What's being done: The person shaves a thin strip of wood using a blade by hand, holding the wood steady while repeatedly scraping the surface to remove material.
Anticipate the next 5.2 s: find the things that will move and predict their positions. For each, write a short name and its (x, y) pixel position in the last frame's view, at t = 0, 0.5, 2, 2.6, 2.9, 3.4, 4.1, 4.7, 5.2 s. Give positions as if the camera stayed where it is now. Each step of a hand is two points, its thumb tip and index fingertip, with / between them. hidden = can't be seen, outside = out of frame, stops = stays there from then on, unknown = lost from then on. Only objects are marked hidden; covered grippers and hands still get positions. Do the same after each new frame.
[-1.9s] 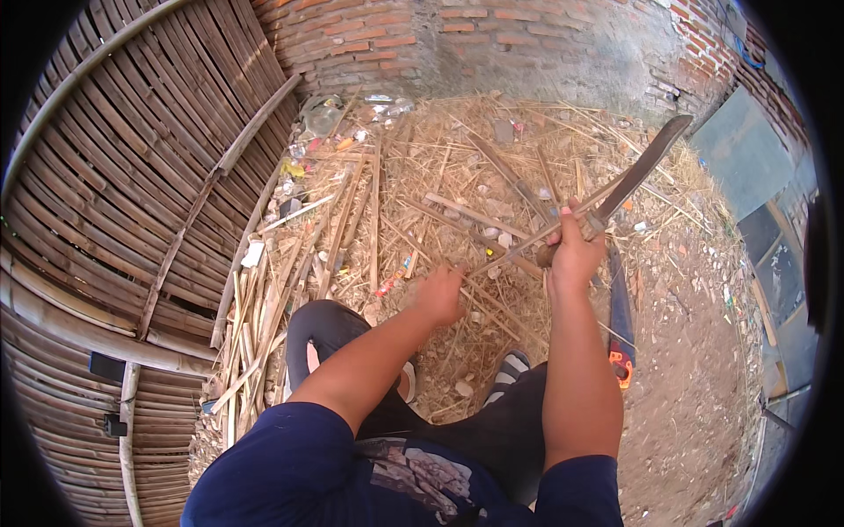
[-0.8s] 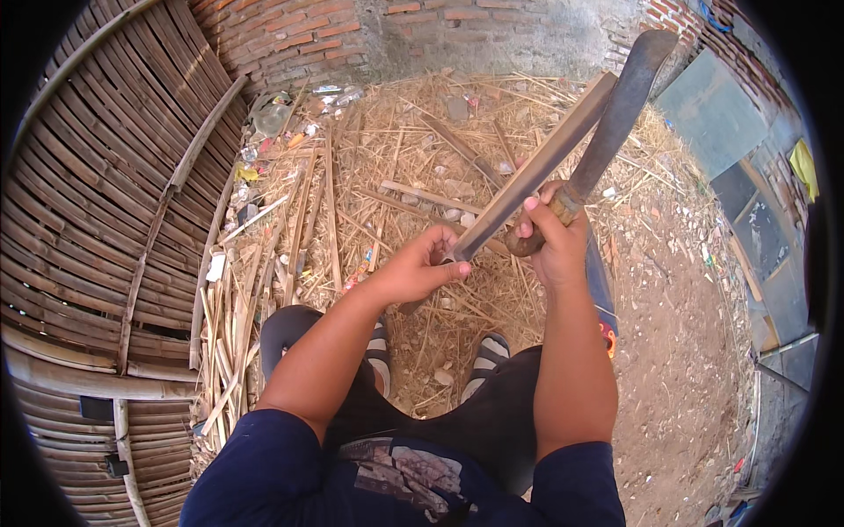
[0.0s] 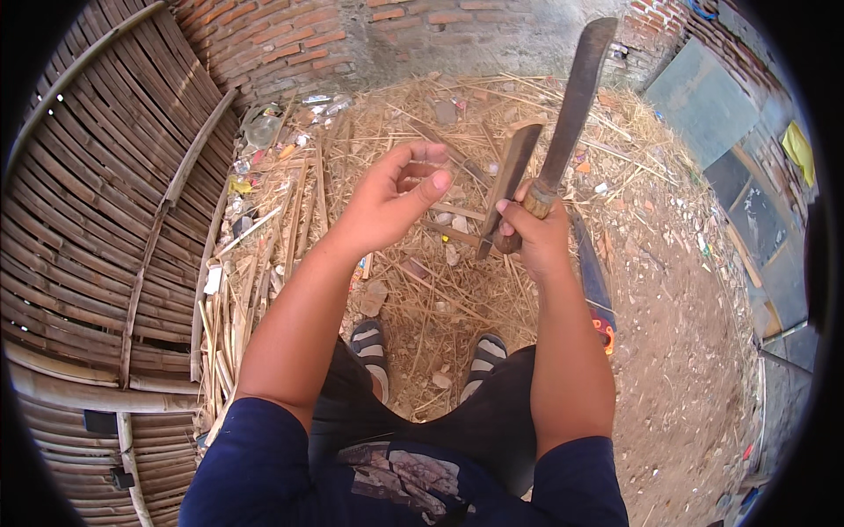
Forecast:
machete with wooden handle: (564, 134) (420, 178) (374, 240) (375, 236) (380, 280) (376, 271) (370, 283) (373, 261) (374, 268)
short bamboo strip: (505, 187) (388, 231) (329, 239) (335, 245) (332, 243) (331, 243) (329, 248) (329, 243) (326, 234)
left hand: (446, 177)/(439, 154) (346, 152)/(363, 138) (288, 189)/(300, 198) (297, 195)/(305, 206) (293, 199)/(302, 208) (290, 196)/(300, 205) (294, 202)/(299, 213) (292, 200)/(298, 211) (296, 192)/(304, 200)
right hand: (503, 204)/(516, 202) (441, 252)/(445, 232) (374, 292)/(388, 288) (371, 289)/(384, 280) (382, 320)/(392, 312) (371, 307)/(384, 298) (374, 319)/(387, 306) (370, 296)/(383, 288) (384, 309)/(392, 309)

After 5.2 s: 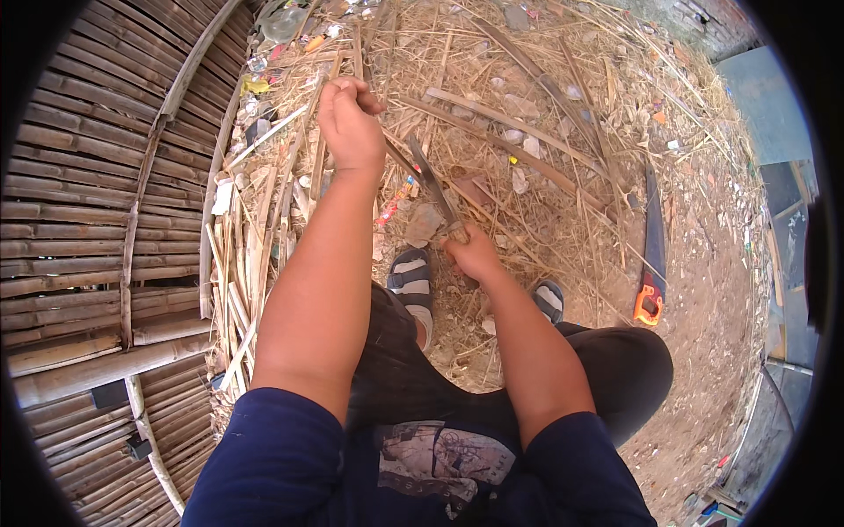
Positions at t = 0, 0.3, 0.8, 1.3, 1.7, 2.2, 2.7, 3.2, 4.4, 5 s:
machete with wooden handle: (434, 188) (448, 138) (433, 181) (430, 191) (465, 148) (452, 132) (437, 197) (437, 203) (441, 184) (438, 202)
short bamboo strip: (390, 149) (392, 158) (387, 161) (385, 159) (389, 164) (393, 163) (390, 161) (390, 160) (398, 166) (395, 168)
left hand: (346, 84)/(358, 97) (331, 89)/(351, 101) (327, 93)/(343, 111) (320, 95)/(336, 110) (323, 94)/(347, 108) (329, 90)/(353, 106) (330, 91)/(353, 107) (331, 94)/(348, 111) (333, 83)/(360, 107) (330, 86)/(359, 110)
right hand: (444, 244)/(450, 241) (443, 202)/(458, 195) (439, 233)/(451, 229) (443, 249)/(453, 239) (443, 219)/(458, 207) (444, 205)/(457, 195) (447, 246)/(456, 242) (447, 260)/(460, 246) (446, 236)/(459, 224) (447, 251)/(454, 243)

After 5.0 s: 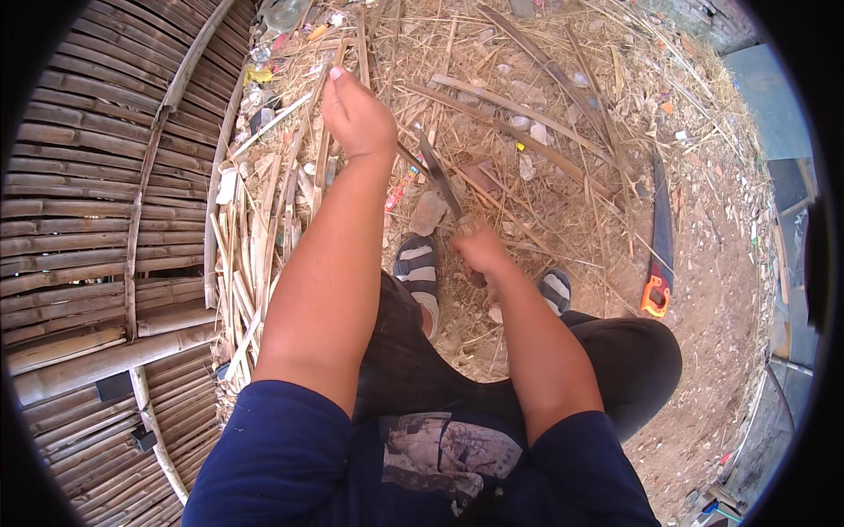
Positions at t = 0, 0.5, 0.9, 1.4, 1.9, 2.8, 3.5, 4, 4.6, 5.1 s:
machete with wooden handle: (444, 187) (444, 193) (468, 114) (445, 188) (440, 203) (446, 187) (448, 192) (443, 205) (486, 102) (450, 192)
left hand: (333, 68)/(363, 93) (334, 69)/(366, 93) (339, 69)/(370, 92) (333, 71)/(366, 92) (327, 73)/(360, 90) (328, 72)/(362, 89) (321, 74)/(355, 89) stops
right hand: (454, 237)/(461, 229) (457, 250)/(466, 238) (460, 191)/(467, 178) (453, 241)/(460, 235) (450, 252)/(463, 242) (455, 237)/(464, 228) (453, 239)/(457, 236) (455, 253)/(468, 239) (465, 188)/(483, 174) (461, 242)/(462, 233)

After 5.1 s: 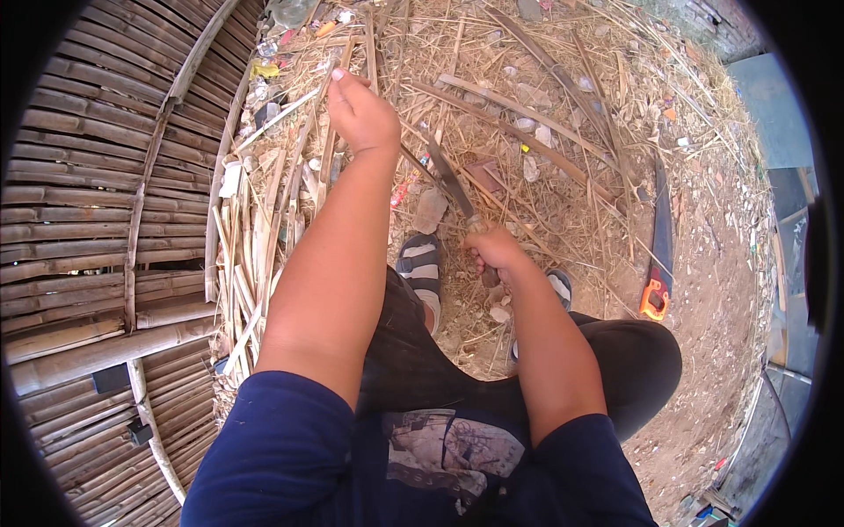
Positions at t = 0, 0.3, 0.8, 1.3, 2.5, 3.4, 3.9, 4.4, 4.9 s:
machete with wooden handle: (456, 191) (486, 134) (474, 174) (589, 94) (697, 136) (773, 208) (724, 219) (717, 185) (720, 190)
short bamboo strip: (404, 150) (400, 152) (407, 151) (385, 159) hidden hidden hidden hidden hidden
left hand: (336, 70)/(367, 86) (330, 73)/(363, 86) (344, 68)/(376, 85) (318, 31)/(372, 56) (263, 215)/(248, 208) (329, 346)/(309, 340) (331, 351)/(303, 342) (328, 350)/(313, 348) (305, 349)/(282, 343)
right hand: (466, 241)/(467, 233) (469, 214)/(483, 199) (474, 227)/(480, 224) (582, 163)/(591, 163) (676, 177)/(677, 184) (751, 224)/(749, 225) (721, 214)/(720, 222) (707, 181)/(707, 195) (709, 184)/(708, 193)

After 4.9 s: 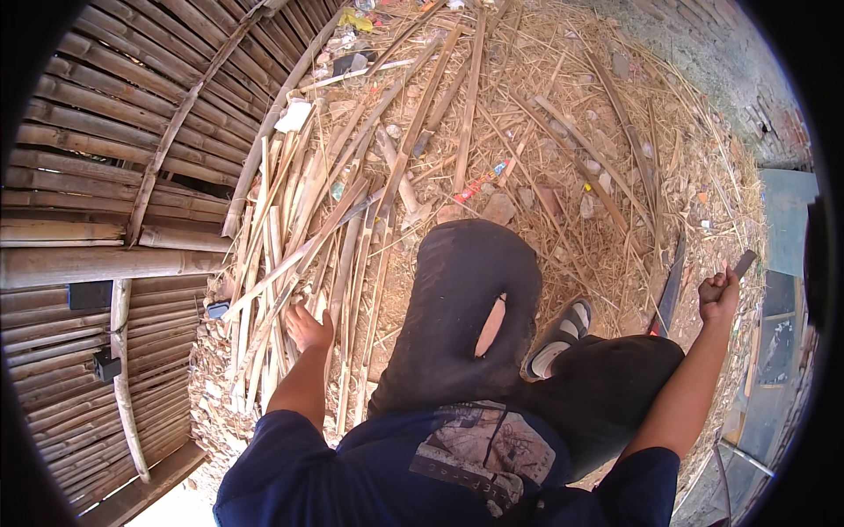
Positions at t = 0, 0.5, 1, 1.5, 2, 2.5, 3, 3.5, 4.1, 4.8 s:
machete with wooden handle: (736, 273) (734, 273) (735, 273) (729, 268) (726, 268) (728, 275) (732, 316) (735, 312) (762, 206) (759, 261)
long bamboo strip with gray face: (295, 256) (295, 256) (295, 256) (295, 256) (266, 228) (258, 247) (325, 183) (471, 90) (601, 158) (624, 175)
left hand: (323, 315)/(300, 302) (324, 322)/(299, 306) (336, 328)/(318, 313) (334, 330)/(325, 322) (261, 318)/(251, 305) (164, 352)/(151, 324) (252, 313)/(236, 288) (372, 254)/(366, 218) (470, 286)/(490, 249) (476, 253)/(447, 126)
right hand: (729, 265)/(726, 272) (727, 266)/(725, 273) (727, 265)/(725, 271) (722, 262)/(720, 267) (720, 261)/(717, 268) (722, 267)/(720, 276) (725, 309)/(721, 316) (727, 303)/(723, 313) (729, 239)/(724, 224) (737, 254)/(731, 255)

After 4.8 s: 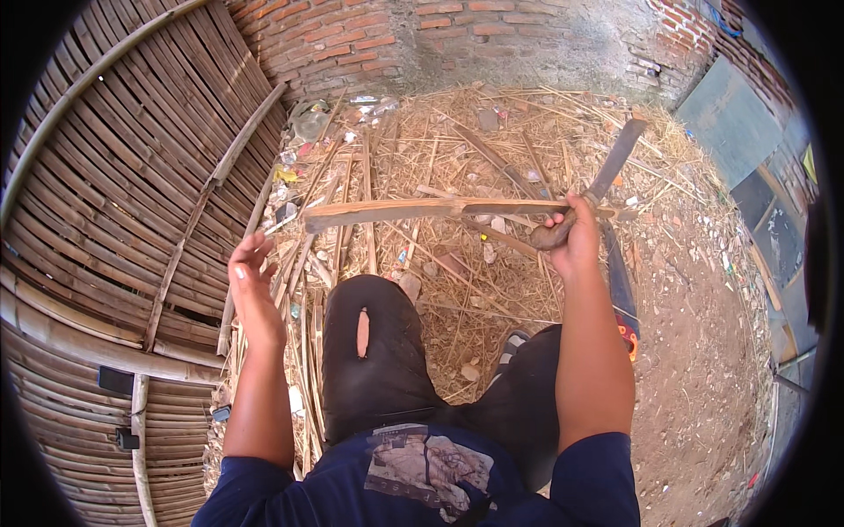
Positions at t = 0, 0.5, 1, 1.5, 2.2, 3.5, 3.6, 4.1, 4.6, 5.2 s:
machete with wooden handle: (604, 178) (570, 192) (521, 189) (482, 164) (664, 204) (494, 216) (486, 218) (412, 202) (399, 219) (418, 242)
long bamboo strip with gray face: (459, 208) (458, 206) (435, 207) (456, 224) (567, 205) (356, 209) (345, 213) (359, 212) (352, 212) (362, 212)
left hand: (236, 261)/(251, 233) (242, 193)/(313, 127) (233, 168)/(313, 98) (327, 100)/(433, 82) (453, 262)/(471, 280) (315, 158)/(325, 155) (289, 167)/(307, 163) (278, 169)/(329, 177) (280, 165)/(329, 177) (292, 161)/(339, 177)
right hand: (571, 193)/(571, 199) (550, 209)/(546, 215) (515, 228)/(519, 226) (474, 240)/(480, 222) (612, 199)/(623, 204) (491, 244)/(505, 249) (485, 248)/(500, 251) (414, 256)/(428, 246) (416, 280)/(429, 268) (433, 286)/(447, 277)

